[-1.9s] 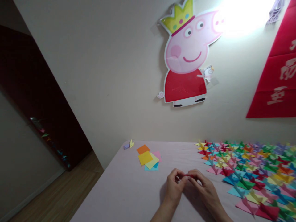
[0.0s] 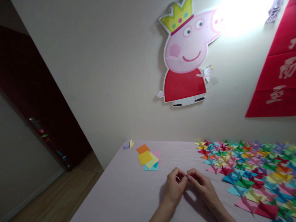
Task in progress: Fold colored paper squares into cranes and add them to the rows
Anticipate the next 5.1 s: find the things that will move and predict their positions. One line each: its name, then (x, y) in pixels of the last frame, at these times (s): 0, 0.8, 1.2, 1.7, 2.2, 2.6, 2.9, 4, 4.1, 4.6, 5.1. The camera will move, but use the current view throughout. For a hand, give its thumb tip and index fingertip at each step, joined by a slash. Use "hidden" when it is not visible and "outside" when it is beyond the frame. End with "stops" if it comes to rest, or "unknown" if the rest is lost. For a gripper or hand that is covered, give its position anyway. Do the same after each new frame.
left hand: (186, 177)/(186, 179) (185, 177)/(184, 180) (185, 173)/(183, 178) (182, 172)/(179, 178) (184, 176)/(182, 180) (185, 177)/(182, 180) (185, 175)/(183, 178) (187, 178)/(178, 174) (187, 180)/(179, 174) (188, 182)/(187, 186) (188, 183)/(186, 187)
right hand: (187, 176)/(188, 179) (187, 175)/(187, 178) (187, 174)/(187, 177) (187, 177)/(185, 180) (186, 175)/(188, 179) (187, 175)/(191, 174) (187, 174)/(187, 174) (185, 176)/(185, 175) (185, 176)/(186, 179) (186, 176)/(187, 181) (186, 176)/(189, 183)

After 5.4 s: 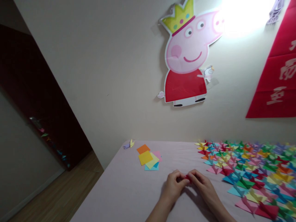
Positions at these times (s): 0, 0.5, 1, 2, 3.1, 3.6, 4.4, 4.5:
left hand: (188, 180)/(187, 182) (187, 176)/(184, 179) (186, 178)/(186, 179) (185, 174)/(186, 173) (185, 174)/(185, 174) (182, 171)/(183, 173) (185, 175)/(183, 174) (185, 174)/(183, 174)

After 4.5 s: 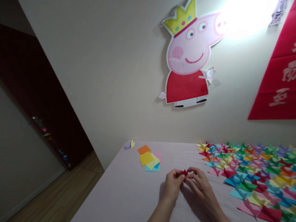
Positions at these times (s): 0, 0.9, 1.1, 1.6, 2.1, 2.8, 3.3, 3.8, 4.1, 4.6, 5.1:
red paper crane: (185, 174) (189, 185) (190, 185) (189, 183) (189, 185) (186, 178) (185, 183) (187, 181) (186, 180) (186, 186) (184, 186)
left hand: (186, 176)/(184, 175) (190, 186)/(185, 178) (192, 187)/(188, 182) (192, 183)/(189, 182) (192, 184)/(189, 183) (187, 178)/(185, 177) (183, 181)/(186, 182) (182, 184)/(187, 181) (187, 185)/(189, 184) (183, 177)/(187, 181) (179, 179)/(183, 180)
right hand: (188, 178)/(186, 179) (189, 178)/(189, 182) (189, 178)/(190, 181) (191, 177)/(189, 178) (189, 178)/(190, 182) (190, 177)/(188, 177) (187, 181)/(188, 185) (189, 179)/(190, 184) (189, 180)/(190, 184) (187, 181)/(189, 187) (185, 184)/(186, 189)

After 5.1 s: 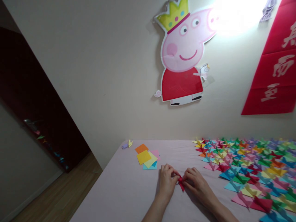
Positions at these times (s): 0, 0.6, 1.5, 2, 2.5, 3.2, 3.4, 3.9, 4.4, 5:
red paper crane: (181, 183) (181, 183) hidden hidden (216, 172) stops
golden yellow paper square: (143, 157) (143, 157) (143, 157) (143, 157) (143, 157) (143, 157) (144, 156) (144, 157) (144, 155) (179, 176)
left hand: (176, 176)/(180, 177) (174, 181)/(178, 178) (176, 178)/(180, 175) (175, 179)/(180, 176) (175, 178)/(180, 176) (143, 163)/(144, 155) (140, 164)/(141, 156) (141, 164)/(142, 160) (139, 160)/(141, 161) (176, 190)/(181, 188)
right hand: (182, 180)/(183, 185) (183, 180)/(184, 185) (215, 168)/(218, 173) (217, 169)/(219, 173) (214, 162)/(219, 170) (182, 183)/(181, 185) (183, 184)/(181, 186) (183, 185)/(181, 187) (183, 185)/(181, 187) (188, 188)/(183, 187)

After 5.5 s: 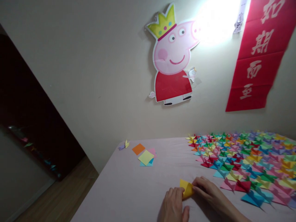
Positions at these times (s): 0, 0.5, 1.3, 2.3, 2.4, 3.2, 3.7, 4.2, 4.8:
left hand: (184, 210)/(186, 192) (189, 219)/(187, 198) (195, 218)/(187, 195) (195, 214)/(189, 194) (195, 214)/(189, 194) (194, 215)/(189, 196) (184, 188)/(182, 183) (178, 192)/(180, 184) (169, 198)/(177, 186)
right hand: (191, 185)/(194, 192) (187, 183)/(186, 184) (186, 181)/(186, 184) (189, 188)/(186, 184) (191, 189)/(186, 183) (203, 183)/(194, 173) (192, 187)/(186, 181) stops

